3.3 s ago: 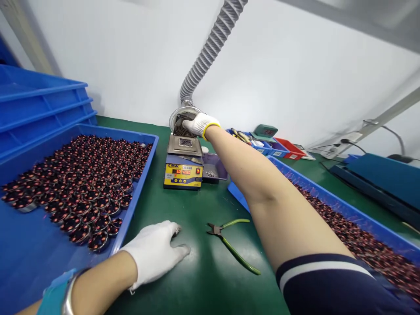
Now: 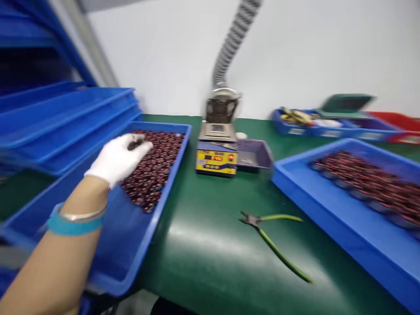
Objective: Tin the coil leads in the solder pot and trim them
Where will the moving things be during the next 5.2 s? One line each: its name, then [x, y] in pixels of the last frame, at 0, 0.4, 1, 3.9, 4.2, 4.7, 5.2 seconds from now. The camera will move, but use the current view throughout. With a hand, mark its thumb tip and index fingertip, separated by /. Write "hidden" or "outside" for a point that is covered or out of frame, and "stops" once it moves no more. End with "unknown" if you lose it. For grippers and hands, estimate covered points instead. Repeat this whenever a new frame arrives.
copper-wound coil with wire leads: hidden hidden hidden [226, 123] [225, 184] [229, 206] [233, 208]
left hand: [148, 149]/[139, 143] [113, 177]/[105, 178] [119, 182]/[110, 182] [212, 196]/[204, 182] [195, 172]/[203, 168] [211, 195]/[211, 200] [214, 201]/[213, 207]

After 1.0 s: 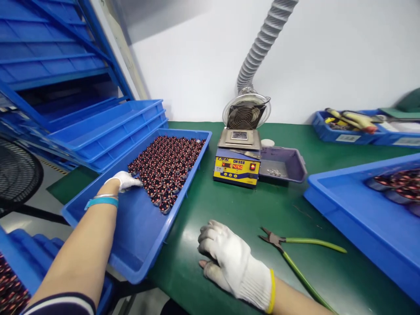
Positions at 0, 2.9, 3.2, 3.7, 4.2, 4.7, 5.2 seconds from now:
copper-wound coil with wire leads: hidden [248, 131] [241, 194] [244, 218] [249, 220] [249, 216] [260, 214]
left hand: [144, 181]/[138, 180] [228, 204]/[222, 189] [210, 179]/[220, 175] [226, 203]/[225, 208] [228, 210]/[227, 216] [232, 211]/[230, 219] [225, 196]/[220, 207]
right hand: [204, 261]/[203, 255] [242, 114]/[245, 126] [242, 192]/[239, 180] [251, 224]/[239, 207] [257, 221]/[242, 207] [259, 217]/[243, 205] [273, 217]/[250, 202]

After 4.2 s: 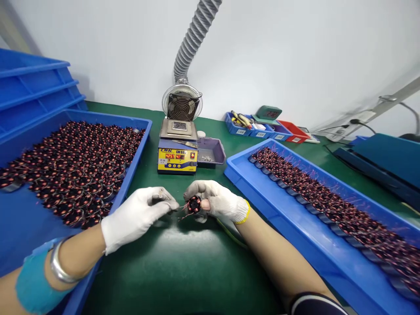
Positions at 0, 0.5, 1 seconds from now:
copper-wound coil with wire leads: [194, 206] [195, 202] [203, 198]
left hand: [176, 202]/[175, 208] [180, 203]/[178, 210] [172, 189]/[168, 201]
right hand: [202, 205]/[188, 195] [203, 201]/[188, 193] [213, 198]/[194, 189]

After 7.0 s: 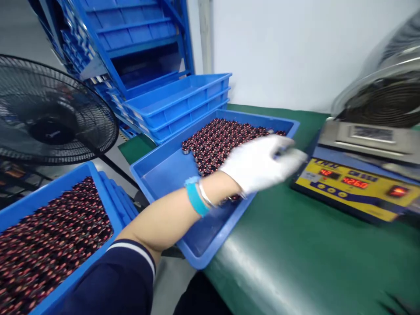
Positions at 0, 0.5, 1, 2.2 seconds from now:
copper-wound coil with wire leads: [186, 148] [197, 146] [208, 143] outside
left hand: [306, 153]/[294, 146] [191, 147]/[186, 145] [215, 129]/[210, 140] [401, 225]/[408, 223]

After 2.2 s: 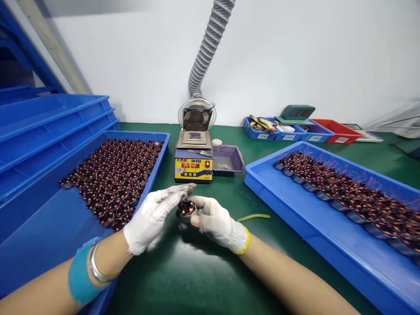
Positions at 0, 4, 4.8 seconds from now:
copper-wound coil with wire leads: hidden [64, 184] [125, 192]
left hand: [183, 190]/[192, 185] [72, 182]/[57, 178] [66, 176]/[58, 179]
right hand: [191, 219]/[180, 202] [205, 280]/[194, 273] [176, 276]/[168, 270]

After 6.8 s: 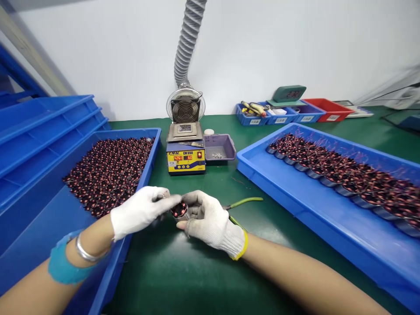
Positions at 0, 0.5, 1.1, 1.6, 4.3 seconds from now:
copper-wound coil with wire leads: [179, 210] [183, 209] [182, 220] [188, 210] [194, 118]
left hand: [179, 201]/[164, 210] [151, 170]/[158, 188] [161, 181]/[147, 198] [148, 189]/[134, 199] [179, 209]/[172, 216]
right hand: [176, 226]/[182, 203] [182, 227]/[183, 200] [183, 236]/[179, 211] [187, 222]/[179, 198] [187, 114]/[188, 121]

